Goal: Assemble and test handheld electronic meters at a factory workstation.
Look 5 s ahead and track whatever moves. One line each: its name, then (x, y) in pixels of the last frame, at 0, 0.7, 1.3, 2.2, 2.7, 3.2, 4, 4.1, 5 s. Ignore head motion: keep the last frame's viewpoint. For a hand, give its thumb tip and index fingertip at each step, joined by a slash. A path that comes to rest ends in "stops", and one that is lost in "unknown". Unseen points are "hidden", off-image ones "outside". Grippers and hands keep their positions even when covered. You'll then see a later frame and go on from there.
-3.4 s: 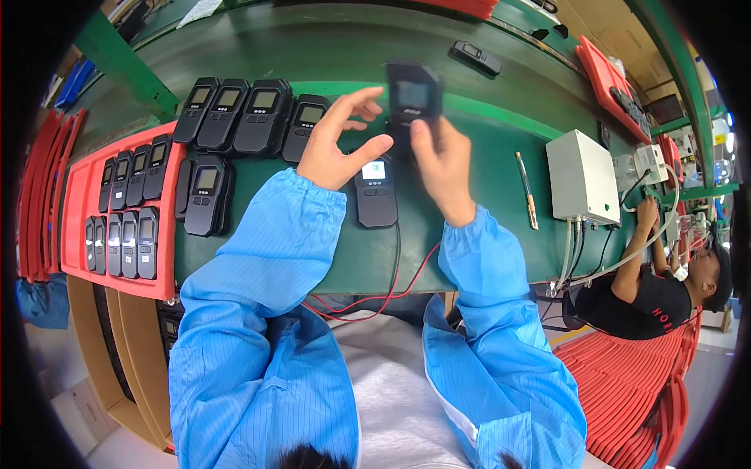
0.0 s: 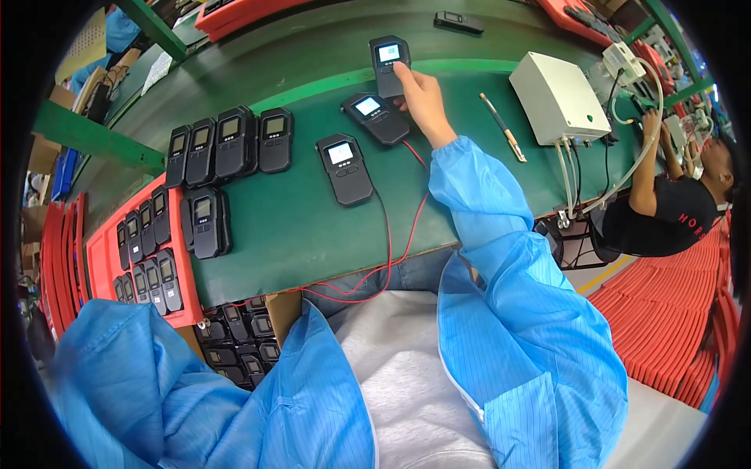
black handheld meter with lit screen and cable: (391, 66) (404, 63) (418, 75) (426, 79) (426, 79) (426, 79) (426, 79) (426, 79) (419, 87)
black handheld meter with lit screen and cable: (345, 169) (345, 169) (345, 169) (338, 175) (343, 180) (342, 186) (316, 208) (317, 209) (339, 194)
right hand: (396, 64)/(391, 80) (406, 63)/(408, 79) (420, 65)/(427, 67) (340, 193)/(343, 180) (339, 190)/(347, 189) (337, 200)/(335, 205) (325, 232)/(342, 229) (328, 230)/(341, 227) (383, 84)/(393, 82)

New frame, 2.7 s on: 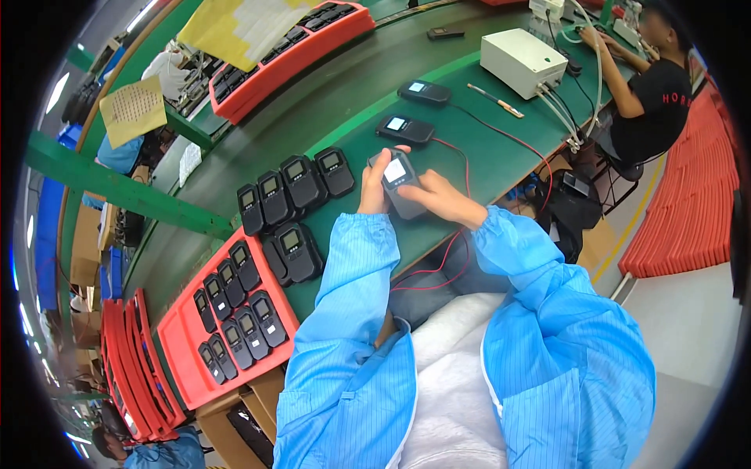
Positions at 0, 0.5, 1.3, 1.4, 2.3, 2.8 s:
black handheld meter with lit screen and cable: (400, 184) (401, 189) (387, 213) (388, 213) (400, 200) (400, 200)
left hand: (385, 150)/(404, 149) (368, 155)/(394, 154) (321, 160)/(357, 141) (325, 157)/(362, 138) (400, 153)/(397, 152) (396, 155)/(391, 155)
right hand: (400, 193)/(404, 195) (404, 196)/(401, 207) (405, 221)/(415, 221) (406, 219)/(414, 219) (400, 103)/(404, 100) (408, 102)/(411, 87)

